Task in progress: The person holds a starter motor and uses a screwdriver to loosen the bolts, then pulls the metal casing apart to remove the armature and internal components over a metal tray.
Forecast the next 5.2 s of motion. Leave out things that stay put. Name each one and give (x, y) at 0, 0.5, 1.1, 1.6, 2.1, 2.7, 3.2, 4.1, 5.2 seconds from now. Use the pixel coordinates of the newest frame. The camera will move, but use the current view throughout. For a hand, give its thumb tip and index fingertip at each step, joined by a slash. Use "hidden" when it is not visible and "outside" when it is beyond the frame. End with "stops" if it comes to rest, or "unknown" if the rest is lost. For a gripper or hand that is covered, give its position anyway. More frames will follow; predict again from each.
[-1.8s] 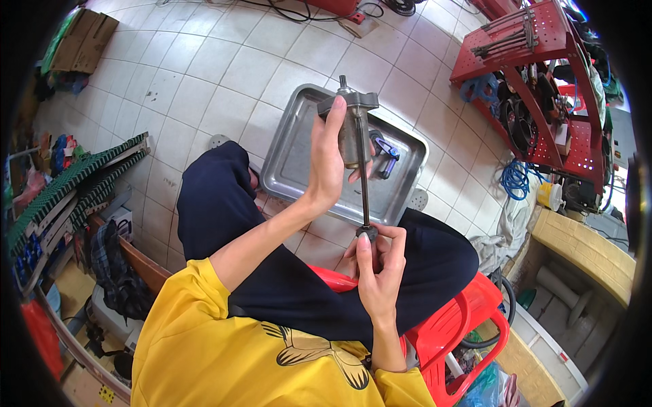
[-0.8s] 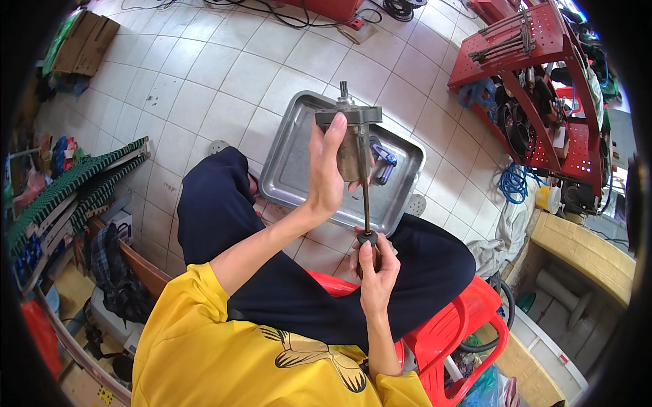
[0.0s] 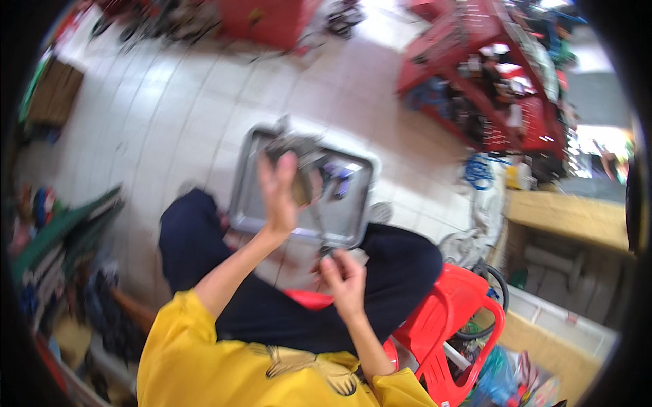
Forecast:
grey metal starter motor: (295, 168) (286, 171) (280, 121) (283, 122) (282, 117) (283, 73) (279, 99) stops
long screwdriver with dark handle: (321, 232) (309, 233) (315, 185) (313, 181) (315, 175) (318, 132) (308, 163) (315, 157) (314, 159)
left hand: (273, 156)/(295, 162) (273, 159)/(282, 152) (274, 106)/(270, 111) (297, 114)/(276, 115) (304, 115)/(278, 110) (312, 76)/(274, 68) (302, 106)/(279, 91) (278, 99)/(281, 99) (279, 102)/(279, 96)
right hand: (317, 262)/(317, 260) (321, 254)/(312, 257) (319, 199)/(309, 201) (319, 199)/(310, 206) (320, 194)/(308, 193) (328, 152)/(312, 167) (316, 183)/(303, 190) (324, 176)/(317, 187) (314, 186)/(319, 190)

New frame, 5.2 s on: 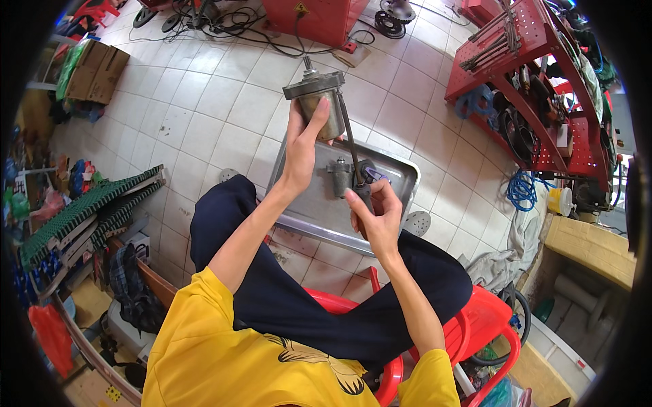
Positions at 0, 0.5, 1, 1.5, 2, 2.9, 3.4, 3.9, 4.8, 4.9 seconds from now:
left hand: (321, 100)/(323, 94) (318, 100)/(323, 95) (315, 100)/(322, 94) (318, 101)/(320, 94) (329, 104)/(323, 96) (353, 127)/(323, 94) (353, 124)/(325, 96) (345, 117)/(322, 97) stops
right hand: (352, 190)/(357, 194) (367, 182)/(354, 194) (363, 184)/(362, 195) (363, 185)/(349, 190) (365, 185)/(349, 189) (369, 183)/(349, 189) (360, 186)/(348, 187) (359, 186)/(350, 188) (361, 187)/(339, 195) (366, 184)/(338, 194)

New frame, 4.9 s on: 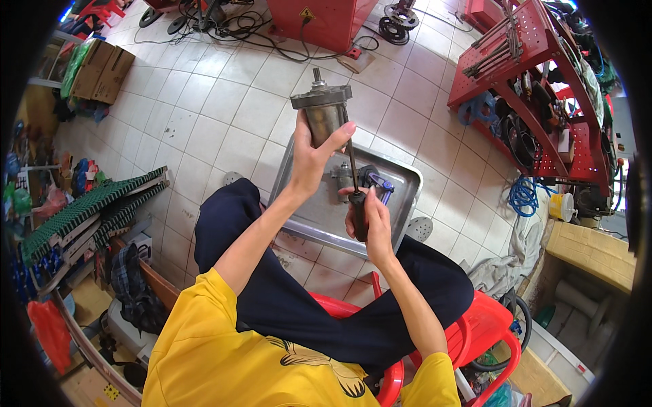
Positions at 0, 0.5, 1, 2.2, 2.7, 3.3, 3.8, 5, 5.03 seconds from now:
left hand: (351, 125)/(329, 105) (349, 124)/(330, 106) (348, 123)/(331, 107) (351, 127)/(333, 108) (352, 128)/(334, 108) (351, 127)/(333, 108) (345, 124)/(334, 108) (324, 116)/(328, 114) (313, 113)/(328, 115)
right hand: (370, 189)/(343, 199) (367, 192)/(351, 197) (370, 189)/(351, 193) (361, 194)/(363, 204) (355, 198)/(361, 205) (358, 200)/(341, 206) (358, 199)/(346, 199) (345, 218)/(344, 221) (342, 220)/(345, 221)

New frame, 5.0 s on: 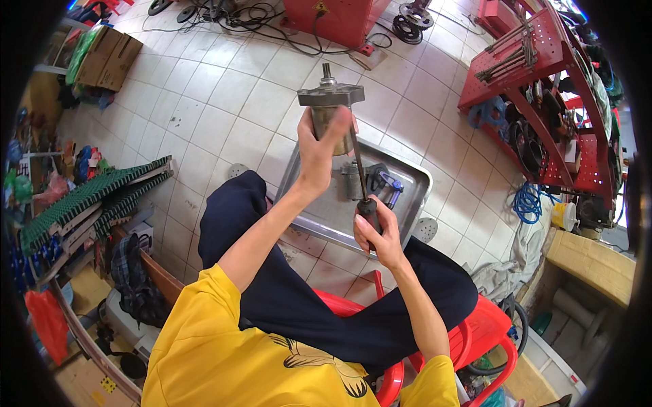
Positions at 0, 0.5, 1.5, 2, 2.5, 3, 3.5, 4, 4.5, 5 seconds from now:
grey metal starter motor: (331, 110) (339, 118) (377, 165) (392, 175) (385, 170) (378, 172) (326, 121) (327, 126) (332, 128) (333, 129)
long screwdriver with dark handle: (362, 179) (430, 168) (450, 173) (454, 173) (439, 167) (443, 160) (403, 168) (359, 197) (363, 197) (358, 210)
left hand: (332, 107)/(346, 111) (307, 93)/(359, 120) (367, 142)/(400, 174) (404, 201)/(390, 173) (394, 185)/(377, 168) (392, 188)/(383, 173) (353, 119)/(342, 118) (350, 121)/(339, 117) (352, 123)/(342, 122) (356, 123)/(347, 122)
right hand: (354, 218)/(357, 219) (399, 183)/(398, 195) (425, 179)/(420, 186) (413, 178)/(425, 180) (405, 171)/(413, 178) (408, 166)/(415, 180) (385, 187)/(393, 193) (379, 211)/(374, 200) (375, 209)/(377, 197) (366, 224)/(373, 213)

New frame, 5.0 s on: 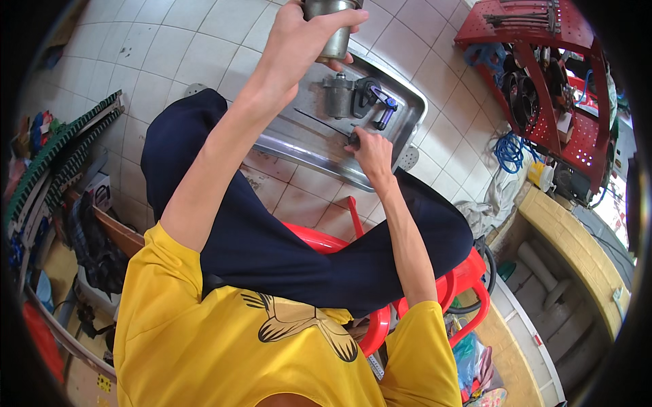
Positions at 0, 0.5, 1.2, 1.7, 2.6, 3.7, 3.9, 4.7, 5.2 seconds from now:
grey metal starter motor: (332, 24) (334, 28) (378, 85) (380, 87) (383, 87) (382, 94) (384, 92) (383, 88) (383, 84)
long screwdriver with dark handle: (338, 131) (463, 98) (455, 94) (454, 92) (455, 105) (436, 97) (443, 99) (449, 98) (458, 99)
left hand: (371, 19)/(351, 20) (372, 34)/(350, 28) (399, 109)/(370, 90) (401, 111)/(372, 91) (402, 113)/(370, 91) (398, 122)/(369, 98) (400, 120)/(368, 95) (396, 116)/(366, 87) (399, 110)/(368, 80)
right hand: (347, 147)/(356, 136) (405, 98)/(427, 114) (398, 90)/(419, 114) (399, 88)/(419, 110) (404, 89)/(417, 110) (398, 88)/(414, 102) (400, 87)/(415, 100) (403, 86)/(415, 103) (405, 85)/(423, 100)

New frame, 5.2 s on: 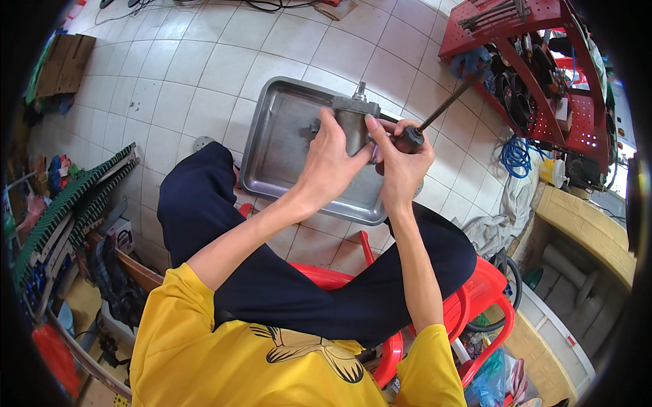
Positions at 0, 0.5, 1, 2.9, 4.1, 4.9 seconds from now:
grey metal starter motor: (354, 123) (349, 118) (348, 119) (349, 121) (292, 70) (293, 69)
long screwdriver with dark handle: (428, 121) (423, 118) (423, 116) (411, 111) (330, 144) (341, 137)
left hand: (374, 144)/(342, 121) (374, 136)/(340, 120) (375, 133)/(341, 123) (371, 135)/(341, 130) (268, 52)/(293, 72) (272, 51)/(288, 73)
right hand: (373, 120)/(393, 130) (366, 123)/(386, 133) (368, 121)/(387, 131) (368, 117)/(388, 130) (326, 177)/(322, 170) (346, 166)/(344, 160)

